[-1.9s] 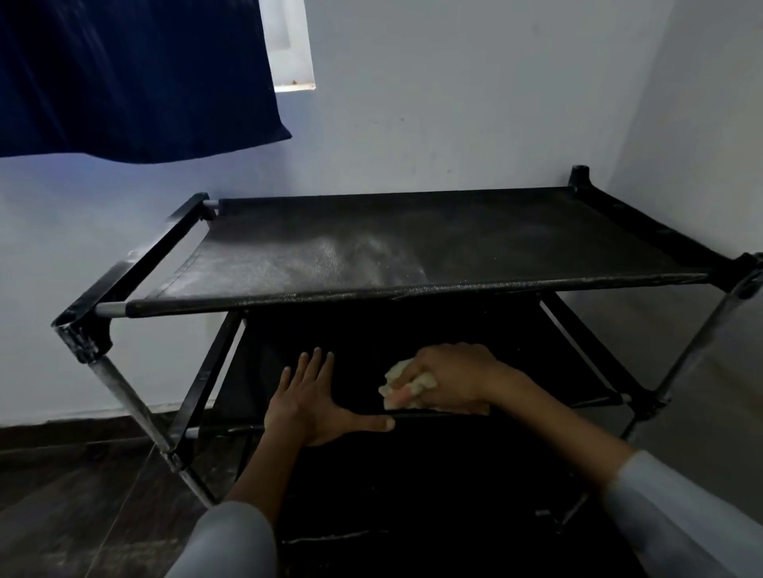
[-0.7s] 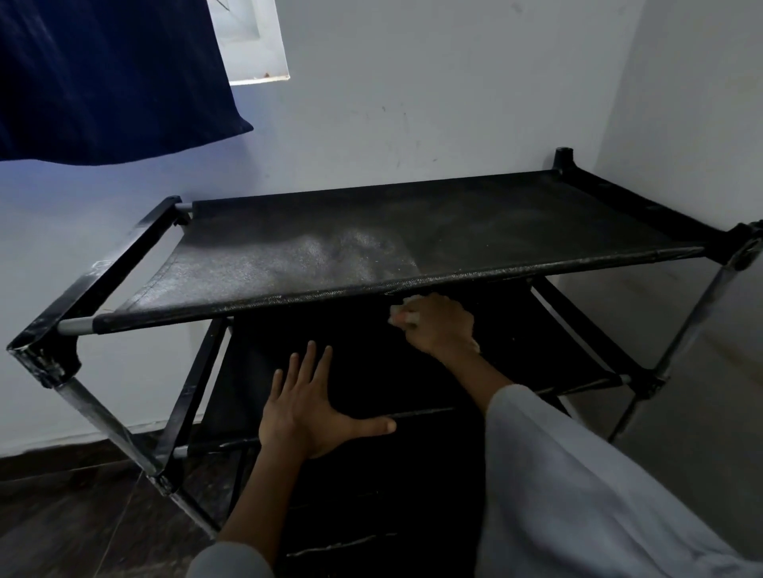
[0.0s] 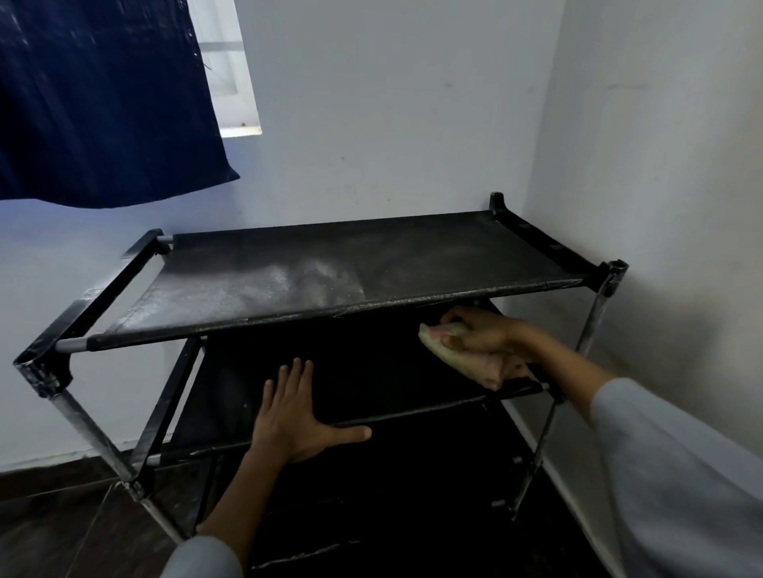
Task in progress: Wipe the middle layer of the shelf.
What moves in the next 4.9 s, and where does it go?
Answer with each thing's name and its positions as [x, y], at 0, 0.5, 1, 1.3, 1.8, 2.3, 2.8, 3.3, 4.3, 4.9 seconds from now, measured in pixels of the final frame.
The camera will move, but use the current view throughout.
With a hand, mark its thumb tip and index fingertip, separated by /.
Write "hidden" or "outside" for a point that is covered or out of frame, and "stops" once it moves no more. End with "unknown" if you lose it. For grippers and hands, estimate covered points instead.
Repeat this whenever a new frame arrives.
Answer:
pale yellow cleaning cloth: [463, 354] [421, 326] [438, 377] [433, 323] [474, 370] [451, 312] [458, 352] [293, 356] [475, 364] [482, 390]
left hand: [372, 430]/[308, 354] [426, 408]/[361, 347] [426, 409]/[364, 349] [426, 409]/[365, 348] [428, 411]/[362, 348] [427, 408]/[361, 345] [362, 407]/[275, 357] [264, 444]/[172, 401] [272, 442]/[160, 403] [235, 509]/[168, 445]
right hand: [443, 342]/[442, 320] [432, 337]/[426, 311] [445, 386]/[426, 361] [429, 326]/[434, 308] [470, 376]/[472, 354] [447, 313]/[453, 310] [443, 351]/[468, 351] [288, 369]/[305, 366] [458, 367]/[473, 359] [466, 383]/[458, 354]

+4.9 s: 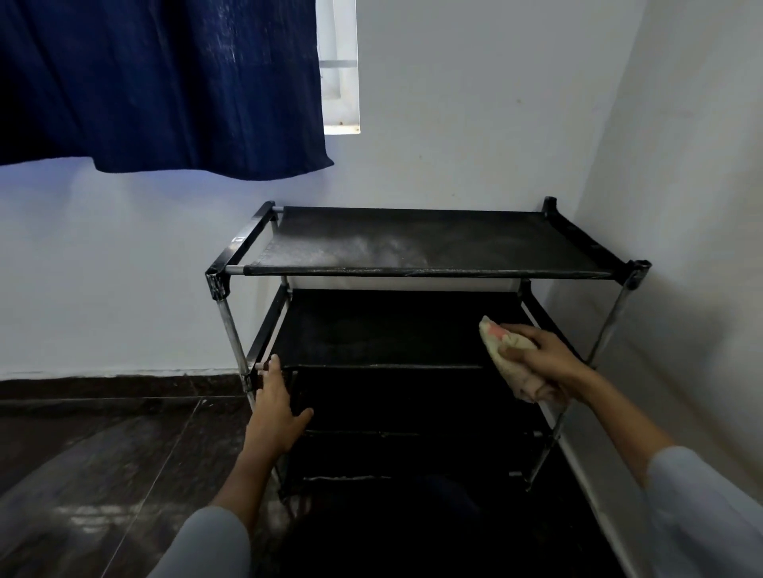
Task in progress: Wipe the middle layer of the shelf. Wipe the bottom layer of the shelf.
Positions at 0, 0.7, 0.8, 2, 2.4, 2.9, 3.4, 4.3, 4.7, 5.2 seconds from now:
pale yellow cleaning cloth: [513, 358] [452, 453] [425, 446] [331, 395] [313, 411] [308, 367] [304, 401] [367, 371] [320, 411] [322, 364]
left hand: [313, 409]/[273, 355] [298, 470]/[268, 410] [301, 465]/[275, 410] [311, 430]/[292, 405] [309, 430]/[290, 405] [309, 430]/[290, 401] [306, 423]/[290, 403] [310, 431]/[292, 402] [303, 424]/[289, 403] [308, 431]/[290, 403]
right hand: [499, 349]/[496, 328] [464, 426]/[442, 439] [440, 427]/[422, 441] [337, 405]/[320, 388] [320, 422]/[296, 411] [317, 374]/[303, 365] [312, 415]/[291, 399] [371, 372]/[371, 368] [329, 421]/[305, 410] [325, 369]/[318, 357]

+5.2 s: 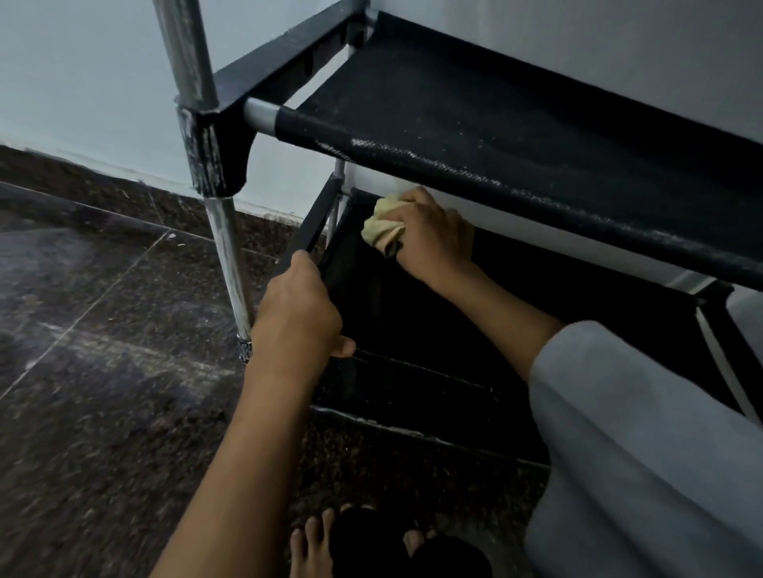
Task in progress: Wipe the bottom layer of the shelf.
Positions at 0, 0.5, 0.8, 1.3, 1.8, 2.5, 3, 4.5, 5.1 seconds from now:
pale yellow cleaning cloth: [385, 224] [421, 329] [356, 274] [561, 296] [397, 308] [364, 300] [598, 353] [561, 336] [462, 257]
left hand: [342, 342]/[314, 277] [347, 347]/[315, 281] [336, 339]/[317, 279] [342, 346]/[320, 288] [350, 354]/[314, 280] [345, 355]/[313, 277] [343, 356]/[310, 278] [340, 355]/[308, 276] [511, 378]/[422, 262]
right hand: [389, 233]/[379, 209] [435, 362]/[385, 330] [370, 296]/[336, 271] [554, 313]/[548, 283] [411, 341]/[373, 303] [361, 321]/[341, 295] [584, 379]/[579, 344] [557, 362]/[546, 327] [460, 261]/[456, 242]

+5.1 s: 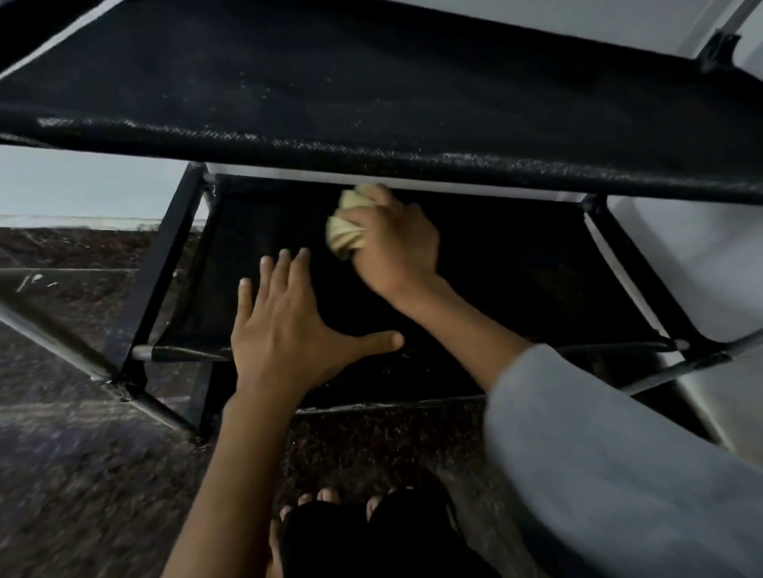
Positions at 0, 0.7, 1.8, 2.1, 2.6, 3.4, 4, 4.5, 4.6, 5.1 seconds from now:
pale yellow cleaning cloth: [349, 222] [564, 255] [495, 284] [538, 275] [554, 234] [567, 263] [458, 286] [596, 288] [584, 282] [542, 293]
left hand: [407, 333]/[303, 237] [436, 357]/[314, 254] [523, 382]/[424, 261] [535, 366]/[426, 263] [533, 358]/[425, 264] [530, 359]/[423, 263] [498, 338]/[422, 263] [530, 358]/[427, 266] [530, 359]/[427, 265] [509, 356]/[426, 273]
right hand: [347, 226]/[340, 207] [575, 270]/[577, 242] [492, 300]/[485, 269] [538, 300]/[534, 270] [562, 256]/[562, 227] [596, 276]/[592, 253] [467, 289]/[457, 273] [593, 300]/[601, 271] [590, 304]/[590, 268] [532, 289]/[550, 269]

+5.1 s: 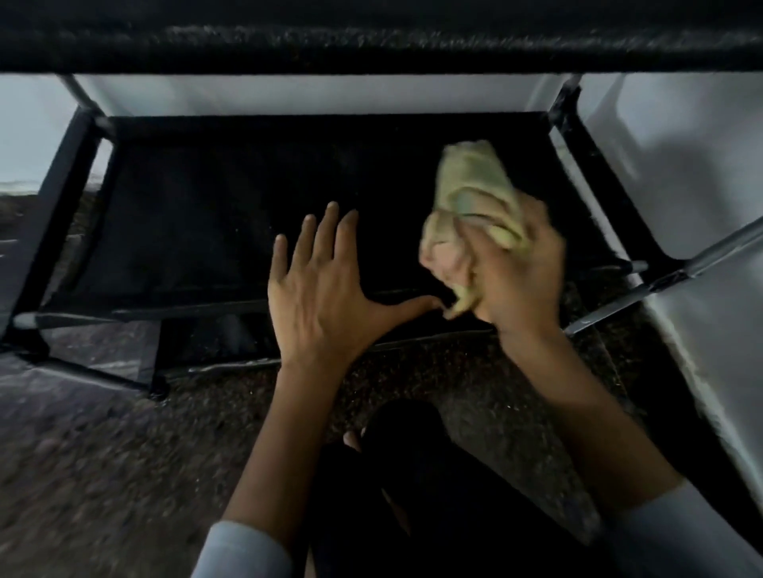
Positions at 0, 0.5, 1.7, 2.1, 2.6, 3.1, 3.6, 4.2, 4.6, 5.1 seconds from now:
pale yellow cleaning cloth: [471, 220] [444, 366] [174, 336] [349, 321] [261, 337] [461, 305] [381, 312] [416, 310] [502, 297] [473, 312]
left hand: [436, 293]/[350, 210] [294, 392]/[265, 359] [173, 365]/[157, 342] [188, 370]/[184, 343] [265, 356]/[232, 318] [277, 357]/[242, 324] [342, 345]/[324, 337] stops
right hand: [459, 217]/[480, 191] [429, 401]/[447, 343] [176, 346]/[175, 325] [351, 320]/[336, 299] [263, 348]/[250, 323] [484, 304]/[490, 286] [389, 316]/[382, 297] [424, 313]/[415, 293] [516, 308]/[508, 295] [487, 322]/[467, 310]

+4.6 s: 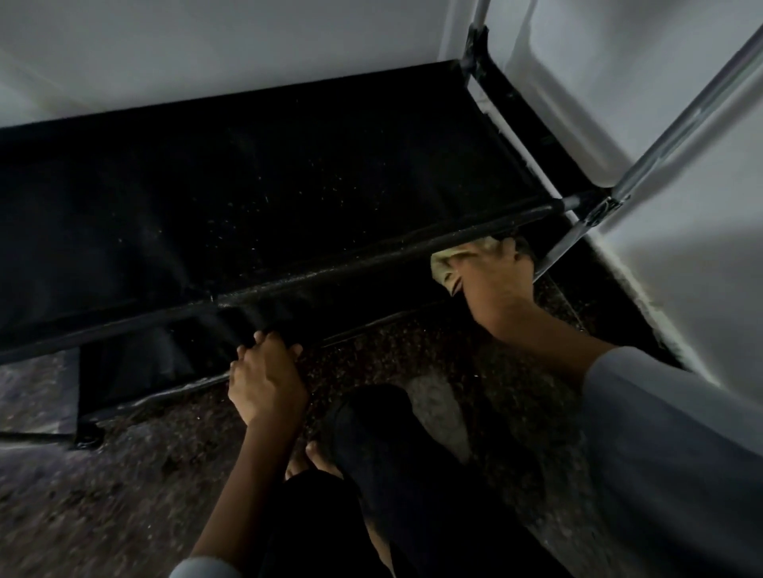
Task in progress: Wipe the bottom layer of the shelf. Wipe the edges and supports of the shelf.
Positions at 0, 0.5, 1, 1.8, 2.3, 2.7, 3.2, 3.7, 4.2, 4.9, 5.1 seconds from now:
pale yellow cleaning cloth: [452, 265] [422, 285] [481, 314] hidden hidden hidden hidden hidden hidden hidden hidden
left hand: [290, 345]/[276, 349] [291, 344]/[274, 347] [294, 345]/[278, 347] [80, 414]/[62, 377] unknown
right hand: [466, 273]/[458, 261] [436, 293]/[417, 284] [486, 337]/[470, 300] unknown

